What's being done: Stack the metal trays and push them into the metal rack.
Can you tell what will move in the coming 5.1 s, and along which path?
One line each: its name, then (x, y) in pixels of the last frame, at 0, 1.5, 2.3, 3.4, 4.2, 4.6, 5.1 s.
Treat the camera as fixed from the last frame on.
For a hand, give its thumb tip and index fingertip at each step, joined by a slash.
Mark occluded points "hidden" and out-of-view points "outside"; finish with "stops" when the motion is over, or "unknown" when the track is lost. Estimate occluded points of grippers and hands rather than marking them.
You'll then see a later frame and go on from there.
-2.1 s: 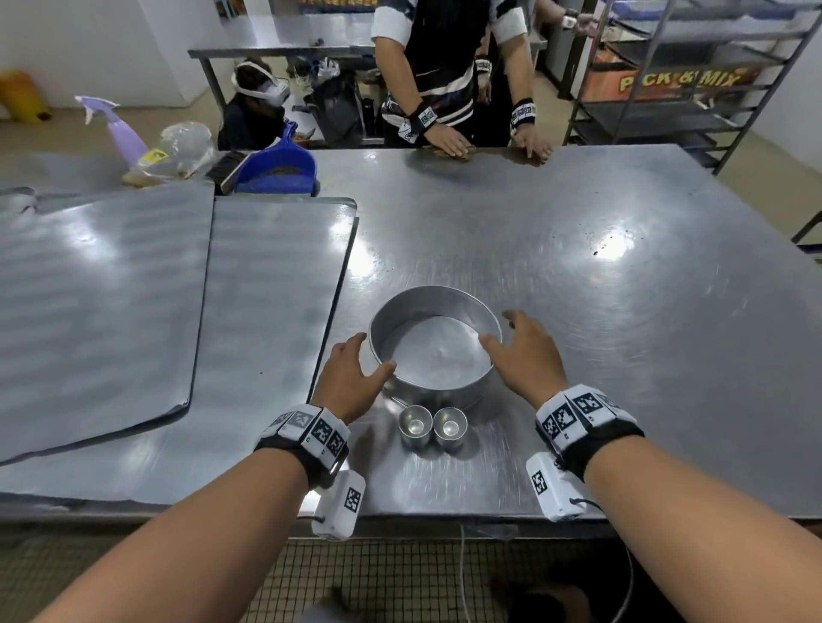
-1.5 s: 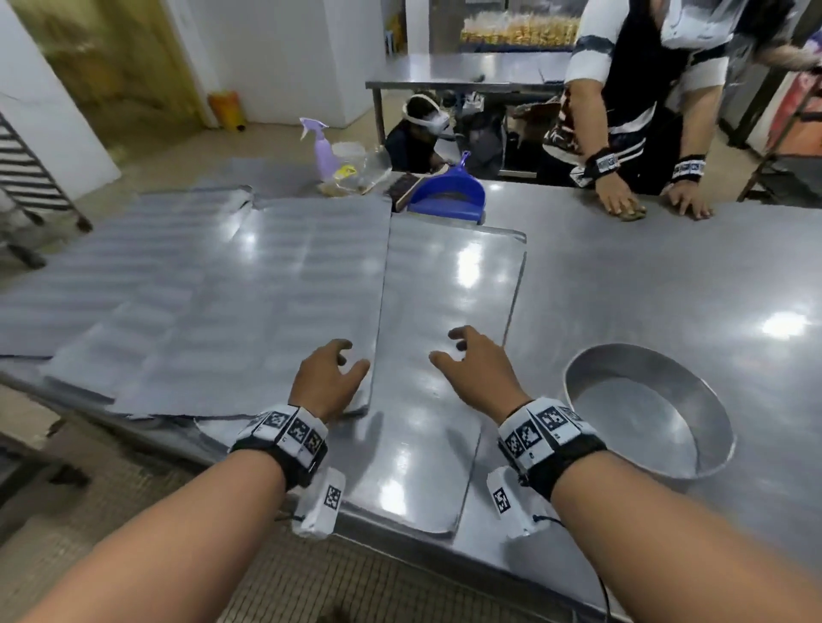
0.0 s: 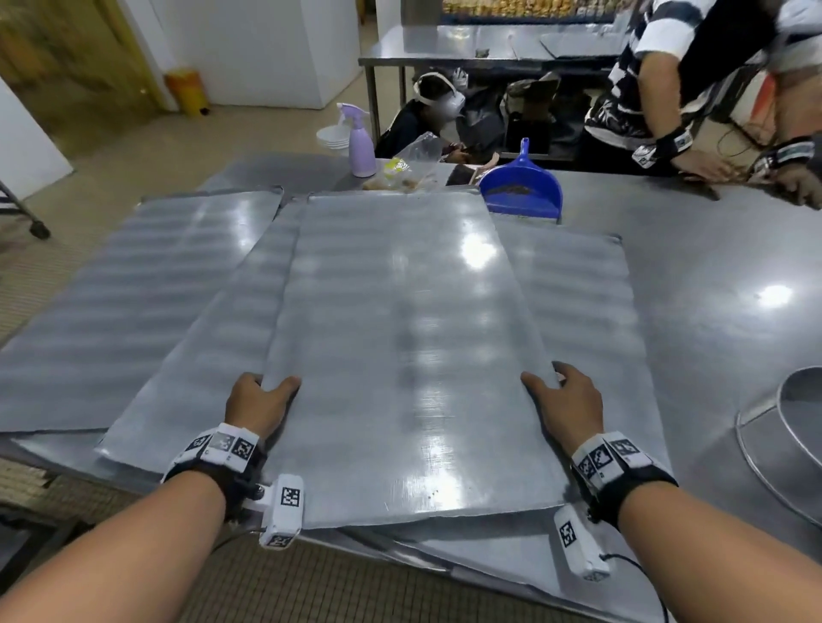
flat metal baking tray: (405, 340) (516, 362) (522, 363) (529, 379) (520, 384) (522, 463) (530, 517)
flat metal baking tray: (584, 328) (584, 328) (584, 328) (584, 328) (503, 587) outside outside
left hand: (302, 375)/(277, 389) (400, 385)/(384, 370) (442, 448)/(425, 411) (400, 465)/(362, 447) (397, 463)/(384, 450) (386, 606)/(372, 583) outside/(352, 605)
right hand: (526, 372)/(540, 367) (645, 462)/(661, 459) (612, 484)/(624, 470) (668, 540)/(685, 537) (657, 542)/(696, 527) outside outside

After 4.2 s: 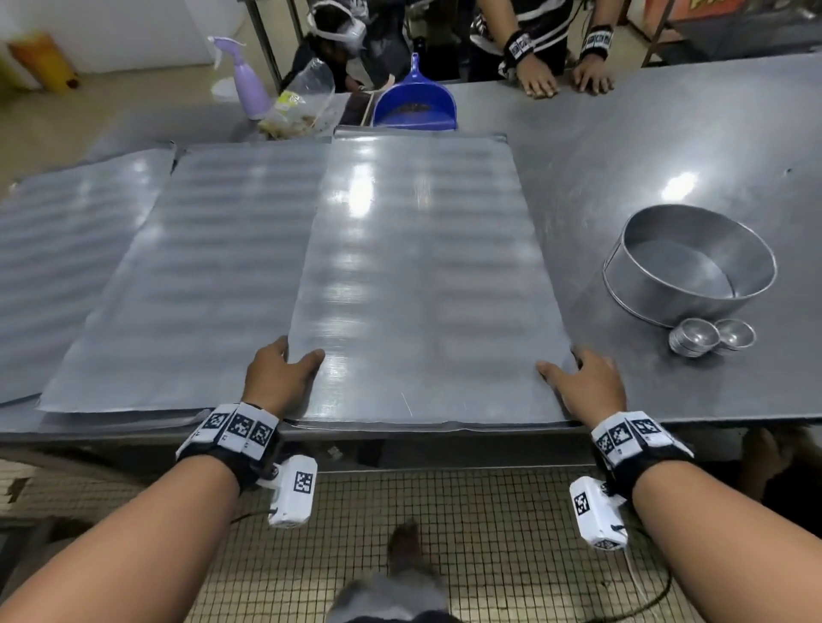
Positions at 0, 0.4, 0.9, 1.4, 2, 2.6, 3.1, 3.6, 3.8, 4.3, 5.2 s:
flat metal baking tray: (426, 272) (440, 343) (451, 385) (446, 374) (448, 378) (461, 424) (373, 348) outside outside hidden outside
flat metal baking tray: (430, 426) (461, 513) (474, 584) (477, 598) (479, 599) outside (443, 587) (132, 535) outside outside outside
left hand: (320, 349)/(310, 345) (330, 454)/(318, 446) (336, 509)/(305, 465) (328, 470)/(306, 448) (326, 467)/(311, 458) (323, 509)/(310, 498) (208, 483)/(199, 475) outside outside unknown
right hand: (541, 362)/(574, 348) (570, 433)/(591, 410) (595, 485)/(606, 444) (601, 428)/(609, 426) (604, 431)/(603, 437) (620, 467)/(637, 487) (563, 371)/(575, 367) (189, 233)/(228, 221) outside outside outside

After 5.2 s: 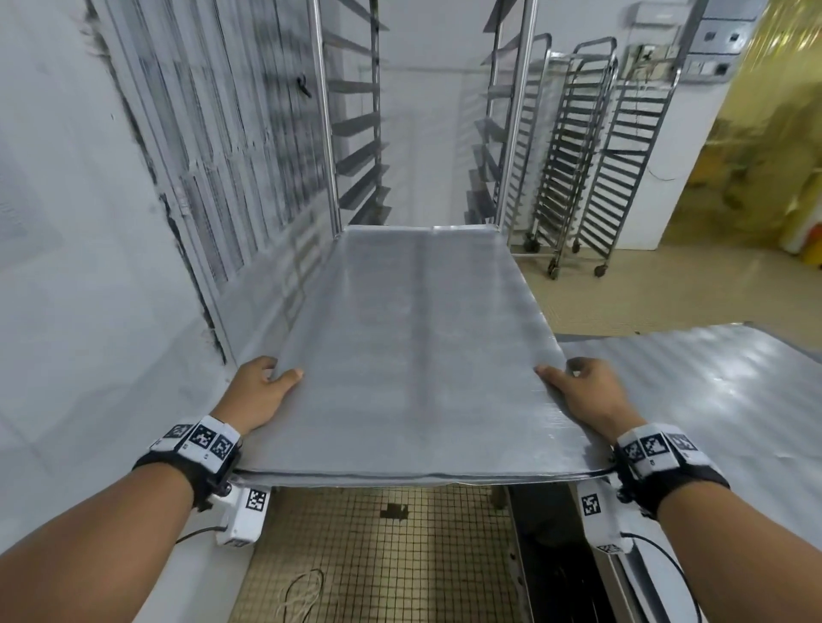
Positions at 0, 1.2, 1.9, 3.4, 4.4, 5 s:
flat metal baking tray: (424, 340) (403, 278) (411, 246) (412, 216) (414, 198) (413, 192)
flat metal baking tray: (424, 482) (399, 381) (408, 334) hidden hidden hidden
left hand: (302, 367)/(292, 367) (329, 301)/(314, 308) (346, 275)/(336, 274) (398, 273)/(395, 270) (399, 247)/(396, 249) (401, 239)/(399, 238)
right hand: (539, 365)/(562, 384) (478, 309)/(498, 326) (475, 277)/(485, 287) (423, 271)/(430, 270) (434, 248)/(436, 247) (435, 239)/(436, 239)

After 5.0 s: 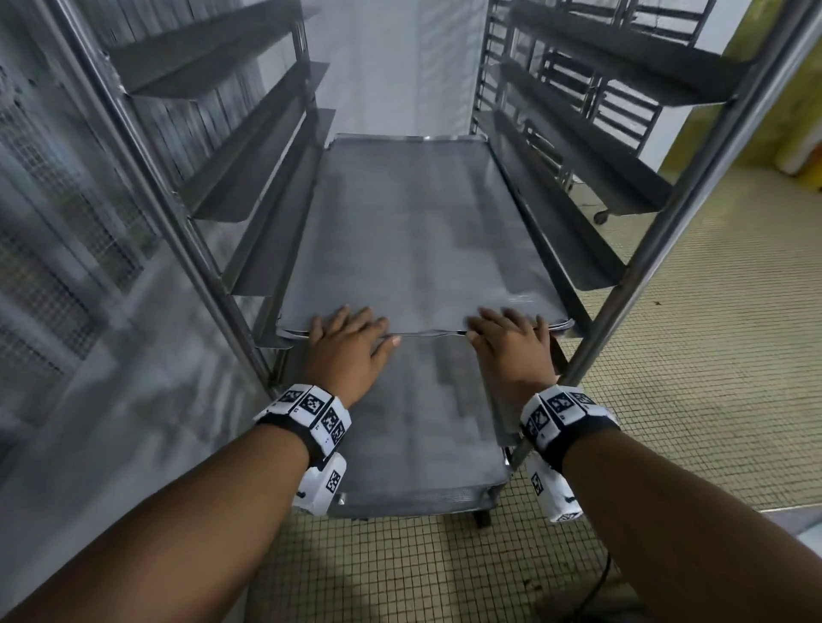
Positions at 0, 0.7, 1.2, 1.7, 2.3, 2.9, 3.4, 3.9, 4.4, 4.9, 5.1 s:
flat metal baking tray: (416, 229) (501, 269) hidden hidden hidden hidden hidden hidden hidden hidden hidden
left hand: (395, 337)/(386, 320) (679, 542)/(663, 507) outside outside outside unknown
right hand: (472, 331)/(468, 318) outside/(807, 606) outside unknown

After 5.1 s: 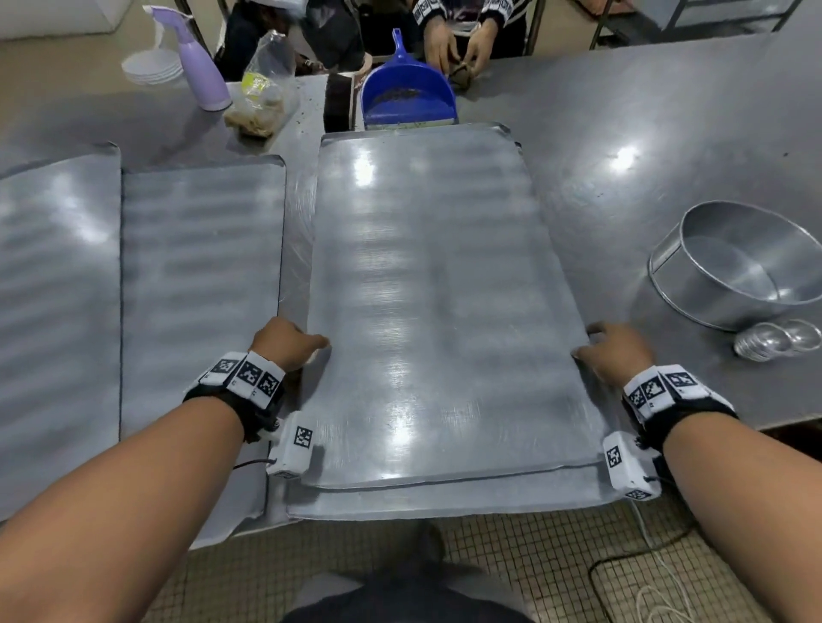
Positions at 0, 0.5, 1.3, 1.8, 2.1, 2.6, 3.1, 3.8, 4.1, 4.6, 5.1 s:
flat metal baking tray: (437, 295) (430, 308) (485, 374) (502, 381) (503, 393) (515, 423) (518, 435) (514, 453) (524, 469) (527, 480) (545, 530)
flat metal baking tray: (456, 496) (451, 492) (472, 508) (500, 513) (504, 532) (526, 590) (538, 613) outside outside outside outside
left hand: (326, 342)/(306, 357) (360, 400)/(328, 361) (431, 543)/(411, 536) (391, 533)/(326, 511) (385, 557)/(320, 518) (401, 597)/(359, 546) (377, 545)/(349, 529) (366, 560)/(359, 543) (374, 558)/(361, 552) (381, 563)/(361, 561) (363, 595)/(347, 580)
right hand: (573, 355)/(586, 335) (555, 416)/(567, 391) (546, 531)/(560, 521) (645, 488)/(659, 456) (644, 511)/(652, 468) (658, 512)/(662, 478) (669, 488)/(669, 474) (674, 496)/(668, 491) (680, 488)/(676, 501) (676, 499)/(674, 502) (705, 524)/(706, 527)

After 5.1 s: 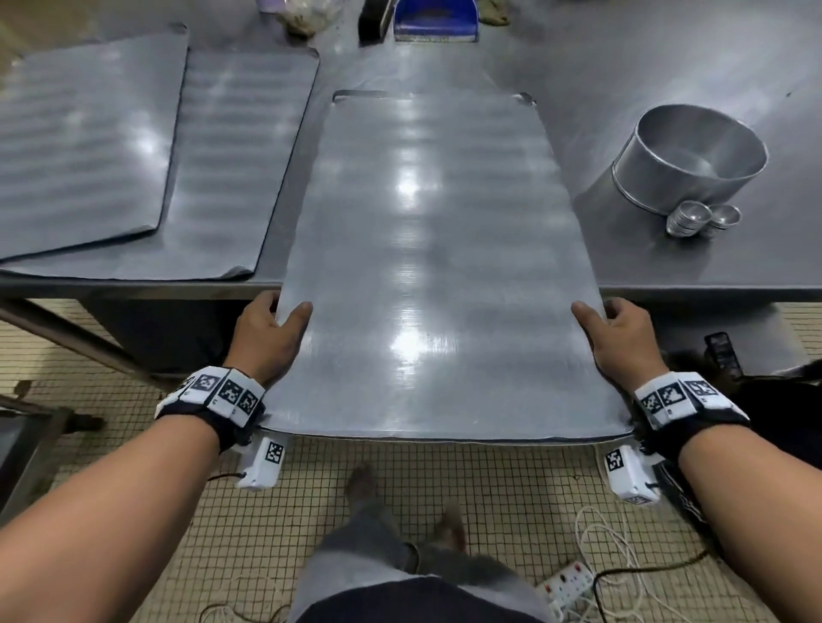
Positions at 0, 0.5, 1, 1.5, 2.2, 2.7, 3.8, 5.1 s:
flat metal baking tray: (439, 257) (310, 109) outside outside outside outside outside outside
flat metal baking tray: (443, 442) (367, 345) (32, 243) outside outside outside outside outside
left hand: (309, 302)/(301, 301) (143, 211)/(126, 217) outside unknown
right hand: (575, 303)/(581, 315) (493, 145)/(507, 144) outside outside outside outside outside outside

